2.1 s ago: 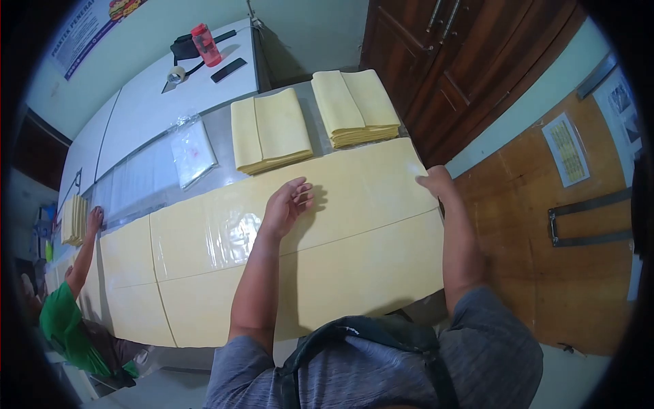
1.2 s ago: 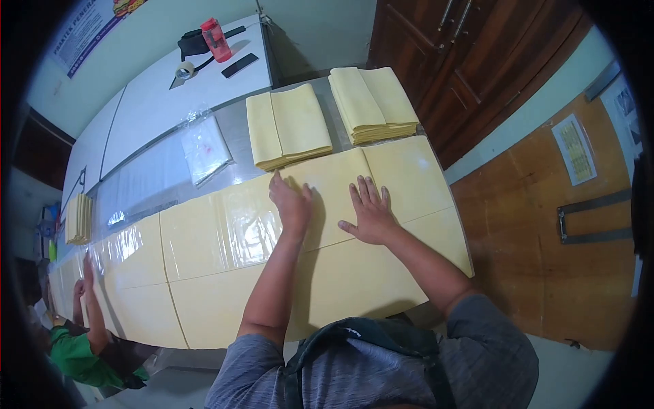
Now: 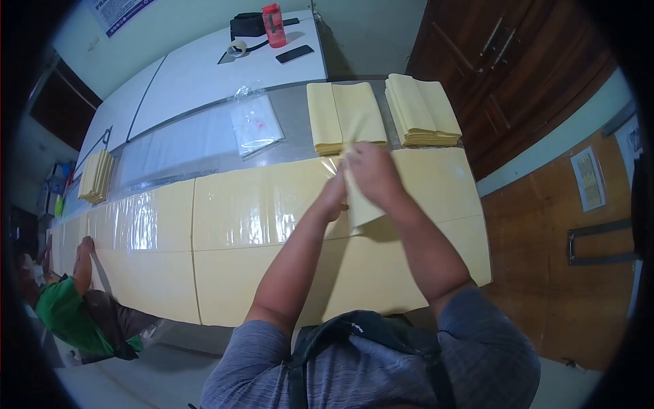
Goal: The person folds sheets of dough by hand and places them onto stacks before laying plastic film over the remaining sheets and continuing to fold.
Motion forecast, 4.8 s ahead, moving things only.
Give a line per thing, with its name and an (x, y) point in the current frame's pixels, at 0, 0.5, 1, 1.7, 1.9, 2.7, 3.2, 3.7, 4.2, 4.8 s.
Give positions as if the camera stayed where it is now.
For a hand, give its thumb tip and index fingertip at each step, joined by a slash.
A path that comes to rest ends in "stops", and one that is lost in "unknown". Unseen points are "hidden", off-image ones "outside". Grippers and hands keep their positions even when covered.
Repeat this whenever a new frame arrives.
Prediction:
yellow dough sheet: (291, 202) (277, 204) (272, 206) (231, 210) (231, 209) (234, 209) (235, 209) (243, 208) (248, 206) (346, 113)
left hand: (348, 165)/(354, 176) (262, 186)/(264, 178) (304, 206)/(274, 188) (215, 185)/(231, 180) (190, 185)/(192, 177) (200, 187)/(200, 193) (227, 203)/(221, 182) (228, 203)/(213, 184) (223, 194)/(227, 192) (325, 100)/(323, 104)
right hand: (349, 160)/(354, 152) (317, 221)/(325, 189) (341, 184)/(345, 187) (234, 234)/(241, 200) (238, 237)/(245, 203) (236, 218)/(246, 186) (237, 216)/(246, 184) (253, 208)/(269, 178) (258, 184)/(269, 185) (370, 99)/(375, 104)

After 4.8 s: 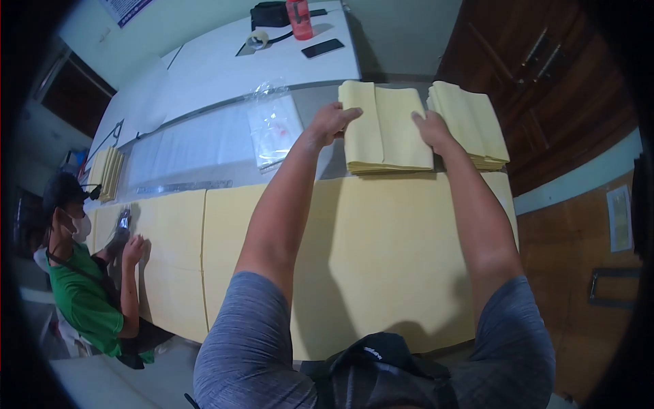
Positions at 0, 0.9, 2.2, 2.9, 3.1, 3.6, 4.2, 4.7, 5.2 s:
clear plastic film sheet: hidden (181, 162) (277, 376) (345, 305) (332, 306) (321, 320) (344, 308) (337, 310) (343, 308)
left hand: (363, 109)/(359, 112) (237, 140)/(234, 144) unknown
right hand: (414, 111)/(418, 116) (394, 248)/(392, 237) (411, 343)/(414, 332) (468, 290)/(488, 269) (425, 313)/(447, 285) (371, 339)/(380, 315) (451, 300)/(455, 301) (451, 302)/(455, 304) (447, 304)/(453, 297)

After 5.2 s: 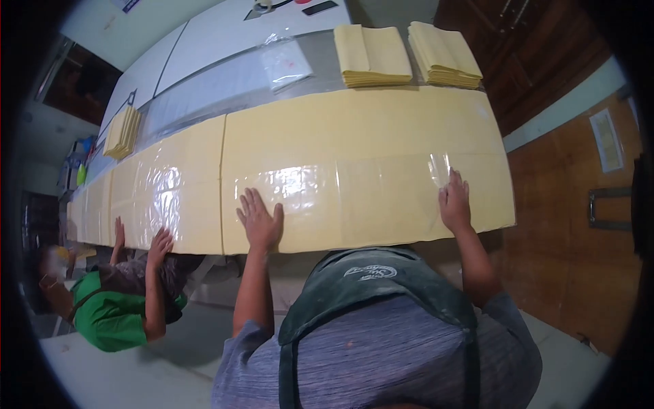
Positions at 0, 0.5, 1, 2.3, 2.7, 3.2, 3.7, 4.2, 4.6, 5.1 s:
clear plastic film sheet: (347, 202) (373, 200) (375, 199) (345, 204) stops
clear plastic film sheet: hidden hidden hidden (497, 160) (423, 119) (348, 123) (342, 128) stops
left hand: (279, 207)/(251, 190) (278, 208)/(254, 190) (279, 208)/(254, 190) (507, 169)/(506, 156) (265, 85)/(266, 87) (213, 136)/(222, 144) (236, 136)/(228, 147) (230, 137)/(220, 147) (279, 132)/(262, 117) (262, 131)/(241, 119)
right hand: (443, 190)/(448, 184) (448, 198)/(455, 185) (453, 196)/(459, 181) (523, 170)/(524, 165) (557, 149)/(561, 143) (508, 111)/(507, 118) (466, 103)/(470, 109) (460, 102)/(472, 95) (426, 123)/(439, 101) (424, 123)/(438, 101)

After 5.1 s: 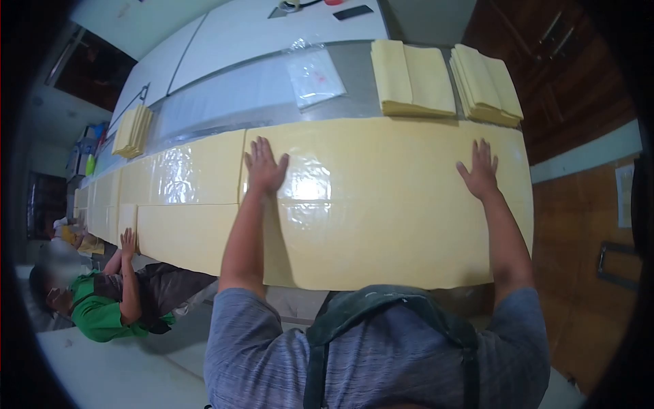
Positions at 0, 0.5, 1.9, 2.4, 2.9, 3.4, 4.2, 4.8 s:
yellow dough sheet: (383, 243) (383, 243) (418, 242) (385, 250) (374, 239) (377, 239) (370, 242) (337, 237)
clear plastic film sheet: (368, 241) (368, 241) (413, 245) (370, 248) (358, 237) (357, 240) (339, 245) (303, 236)
clear plastic film sheet: (373, 161) (370, 160) (375, 140) stops
left hand: (286, 157)/(262, 139) (283, 159)/(260, 142) (443, 241)/(447, 227) (444, 235)/(464, 241) (436, 237)/(427, 233) (453, 262)/(438, 229) (444, 251)/(425, 236) (356, 242)/(367, 229)

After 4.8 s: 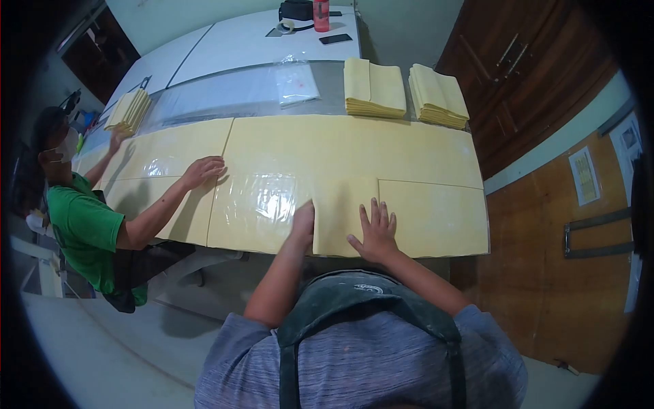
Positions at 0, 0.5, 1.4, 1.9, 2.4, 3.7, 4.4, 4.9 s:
yellow dough sheet: (301, 215) (286, 215) (258, 212) (253, 211) (255, 214) (261, 211) (276, 208) (443, 114)
clear plastic film sheet: (271, 210) (255, 205) (226, 201) (220, 197) (225, 206) hidden hidden hidden
left hand: (318, 201)/(328, 194) (340, 226)/(312, 201) (250, 193)/(265, 191) (247, 205)/(236, 190) (226, 243)/(216, 242) (253, 214)/(240, 187) (261, 197)/(260, 195) (423, 94)/(419, 94)
right hand: (349, 236)/(364, 205) (378, 203)/(390, 193) (272, 230)/(283, 198) (272, 231)/(282, 199) unknown

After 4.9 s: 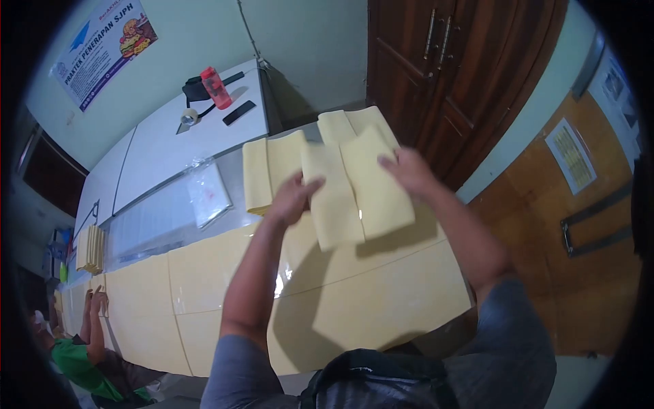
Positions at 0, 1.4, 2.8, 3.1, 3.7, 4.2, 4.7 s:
yellow dough sheet: (358, 190) (358, 136) stops
yellow dough sheet: (307, 256) (327, 243) (267, 261) (268, 261) (262, 260) (228, 269) (227, 272)
clear plastic film sheet: (291, 262) (313, 250) (240, 271) (241, 269) (231, 270) (200, 278) (199, 277)
left hand: (320, 181)/(320, 175) (299, 265)/(289, 257) (288, 237)/(271, 225) (315, 247)/(288, 226) (301, 242)/(282, 237) (235, 251)/(251, 243) (229, 271)/(215, 257)
right hand: (376, 160)/(378, 165) (423, 201)/(429, 192) (325, 246)/(339, 211) (333, 249)/(347, 216) (345, 224)/(352, 221) (242, 268)/(255, 244) unknown

